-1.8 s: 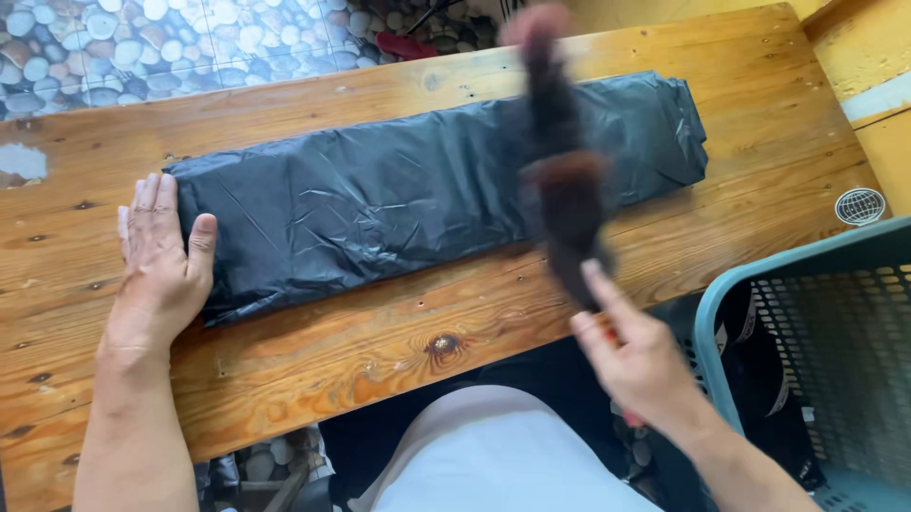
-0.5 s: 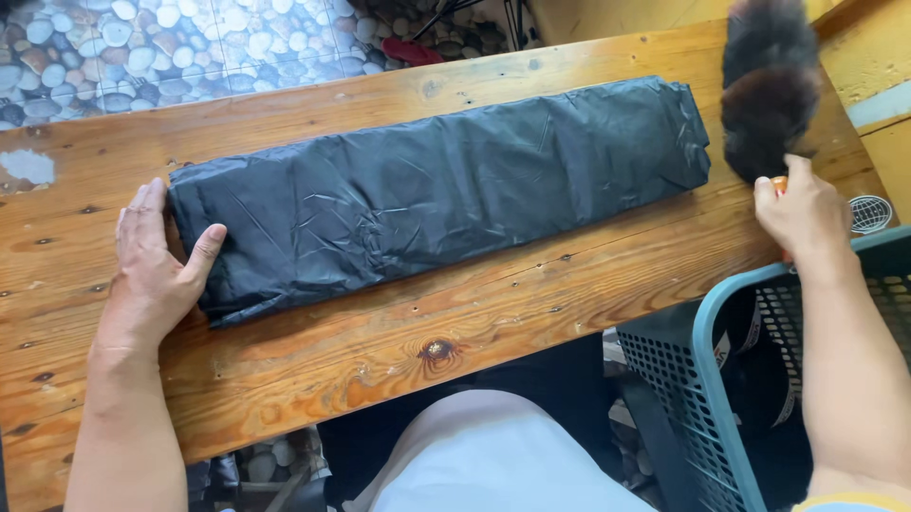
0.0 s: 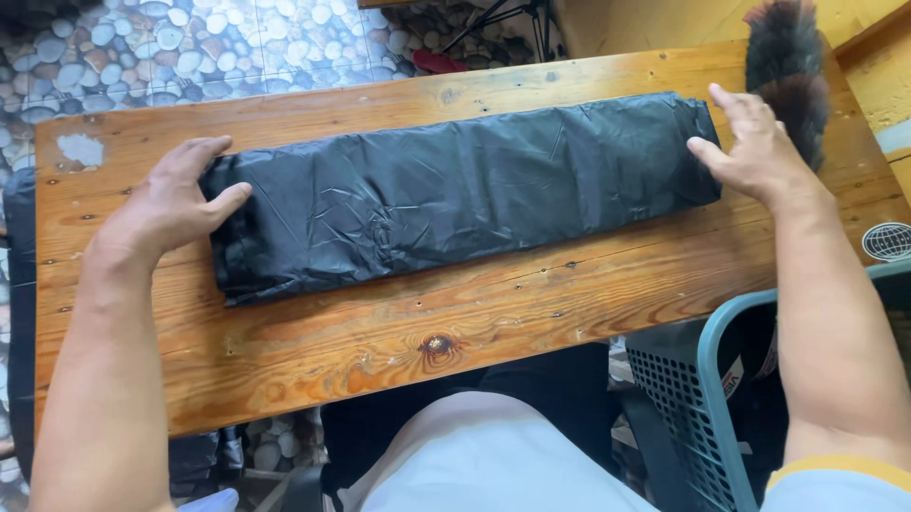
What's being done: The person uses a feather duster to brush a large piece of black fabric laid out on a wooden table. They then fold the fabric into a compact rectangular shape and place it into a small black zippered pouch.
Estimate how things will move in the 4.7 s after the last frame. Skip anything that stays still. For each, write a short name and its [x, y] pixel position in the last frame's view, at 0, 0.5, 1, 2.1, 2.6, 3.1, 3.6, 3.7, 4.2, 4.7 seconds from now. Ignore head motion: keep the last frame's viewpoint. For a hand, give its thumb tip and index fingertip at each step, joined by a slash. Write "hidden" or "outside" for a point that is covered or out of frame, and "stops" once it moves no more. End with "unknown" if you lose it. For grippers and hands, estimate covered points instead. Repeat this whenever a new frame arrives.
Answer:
black folded fabric: [458, 193] [466, 201] [475, 237] [474, 202] [459, 201] [470, 195] stops
left hand: [246, 189]/[226, 139] [257, 201]/[239, 178] [259, 226]/[251, 210] [279, 300]/[259, 228] [417, 190]/[390, 143] [345, 172]/[322, 134] [282, 151]/[282, 135] [270, 142]/[278, 132] [251, 135]/[273, 128] [270, 136]/[283, 136]
right hand: [694, 144]/[714, 88] [646, 135]/[629, 87] [653, 156]/[649, 144] [667, 230]/[658, 189] [488, 203]/[489, 154] [618, 152]/[628, 119] [628, 151]/[629, 121] [633, 150]/[629, 124] [320, 225]/[317, 175] [304, 216]/[301, 175]

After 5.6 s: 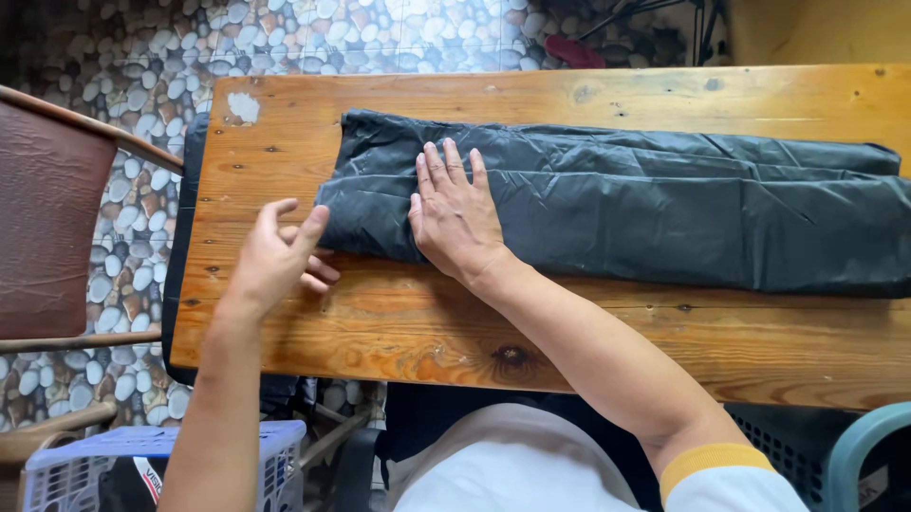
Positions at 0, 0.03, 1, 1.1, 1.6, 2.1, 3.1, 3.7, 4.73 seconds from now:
black folded fabric: [618, 205] [618, 205] [623, 204] [630, 204] [656, 206] [668, 204] [661, 202] [656, 200] [647, 200]
left hand: [324, 206]/[299, 209] [318, 207]/[298, 208] [414, 232]/[380, 200] [415, 237]/[386, 198] [415, 258]/[429, 195] [443, 258]/[450, 187] [519, 180]/[490, 129] [515, 176]/[492, 130] [492, 160]/[460, 105]
right hand: [412, 198]/[418, 157] [412, 198]/[419, 157] [417, 199]/[419, 155] [420, 200]/[419, 161] [480, 164]/[498, 112] [471, 244]/[459, 202] [517, 202]/[527, 159] [516, 204]/[522, 161] [481, 248]/[490, 205]

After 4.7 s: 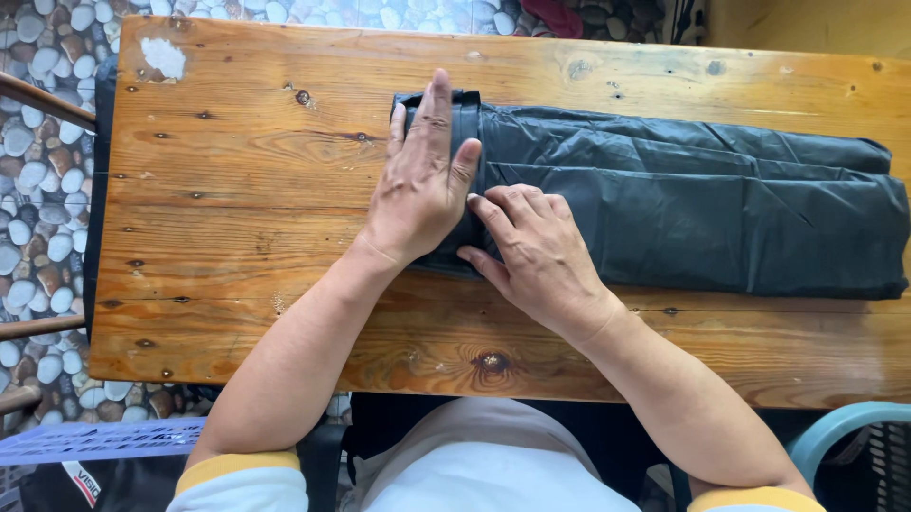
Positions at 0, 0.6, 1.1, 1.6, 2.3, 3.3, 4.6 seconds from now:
black folded fabric: [646, 203] [664, 202] [655, 204] [624, 202] [656, 201] [665, 198] [668, 205]
left hand: [477, 148]/[441, 78] [425, 188]/[386, 179] [446, 236]/[410, 209] [435, 229]/[390, 198] [493, 259]/[481, 198] [476, 283]/[481, 203] [465, 277]/[498, 210]
right hand: [461, 248]/[473, 200] [471, 242]/[471, 200] [472, 238]/[466, 194] [500, 208]/[510, 151] [514, 211]/[519, 160] [559, 196]/[589, 120] [567, 199]/[555, 140]

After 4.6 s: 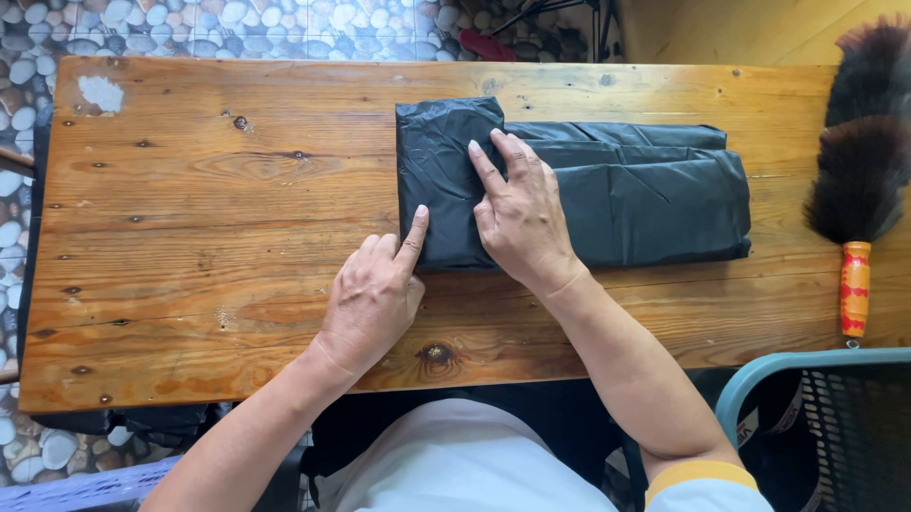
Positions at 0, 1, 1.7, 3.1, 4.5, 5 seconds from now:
black folded fabric: [572, 192] [565, 191] [564, 188] [548, 183] stops
left hand: [405, 276]/[427, 209] [469, 149]/[483, 113] [490, 141]/[497, 106] [489, 124]/[466, 112] [490, 116]/[460, 106] [499, 155]/[484, 143]
right hand: [488, 196]/[469, 143] [425, 234]/[421, 209] [432, 282]/[408, 231] [428, 317]/[414, 245] [432, 321]/[422, 253] [431, 313]/[422, 250]

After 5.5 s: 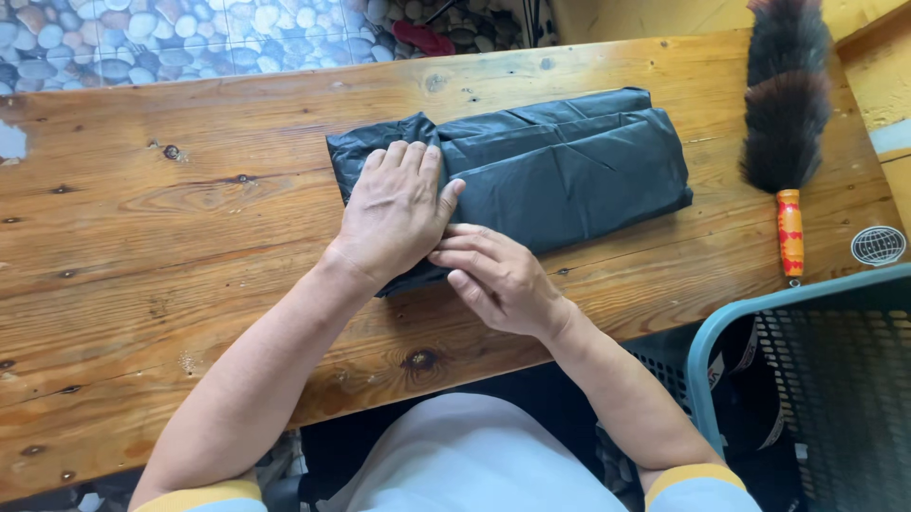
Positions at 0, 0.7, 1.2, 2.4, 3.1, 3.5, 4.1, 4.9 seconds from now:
black folded fabric: [512, 181] [511, 183] [505, 185] [530, 174] [456, 190] stops
left hand: [461, 189]/[433, 157] [476, 204]/[461, 174] [476, 204]/[460, 183] [474, 202]/[461, 182] [463, 206]/[455, 183] [489, 277]/[440, 184] [437, 278]/[414, 182] [453, 291]/[441, 199]
right hand: [450, 275]/[429, 256] [646, 175]/[635, 149] [676, 238]/[686, 218] [570, 213]/[596, 203] [529, 181]/[520, 150] [476, 196]/[467, 150] [458, 218]/[444, 181] [466, 203]/[452, 166]

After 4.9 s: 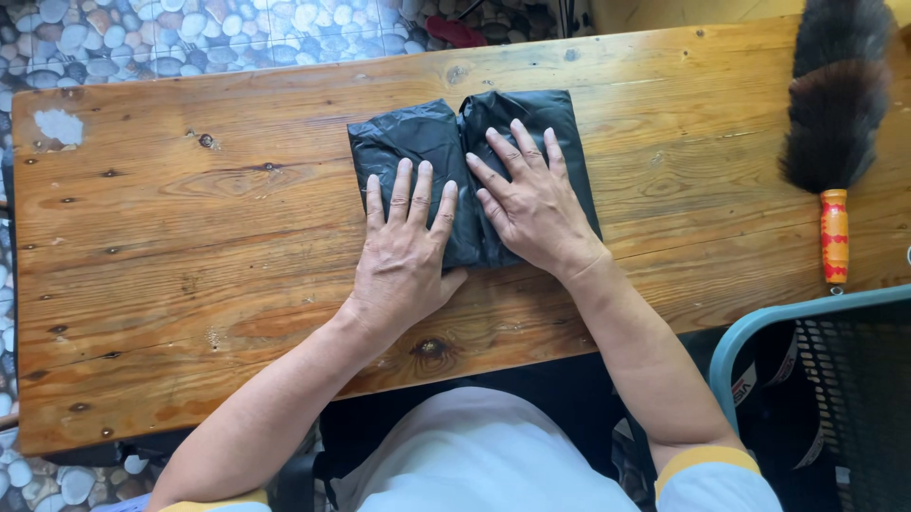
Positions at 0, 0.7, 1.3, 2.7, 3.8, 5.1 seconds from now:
left hand: [463, 280]/[453, 188] [492, 262]/[466, 193] [481, 261]/[463, 190] [477, 264]/[470, 193] [469, 273]/[451, 184] [463, 176]/[450, 128]
right hand: [477, 193]/[464, 156] [482, 174]/[476, 138] [464, 165]/[462, 123] [561, 187]/[581, 168] [450, 228]/[490, 204] [445, 238]/[498, 205]

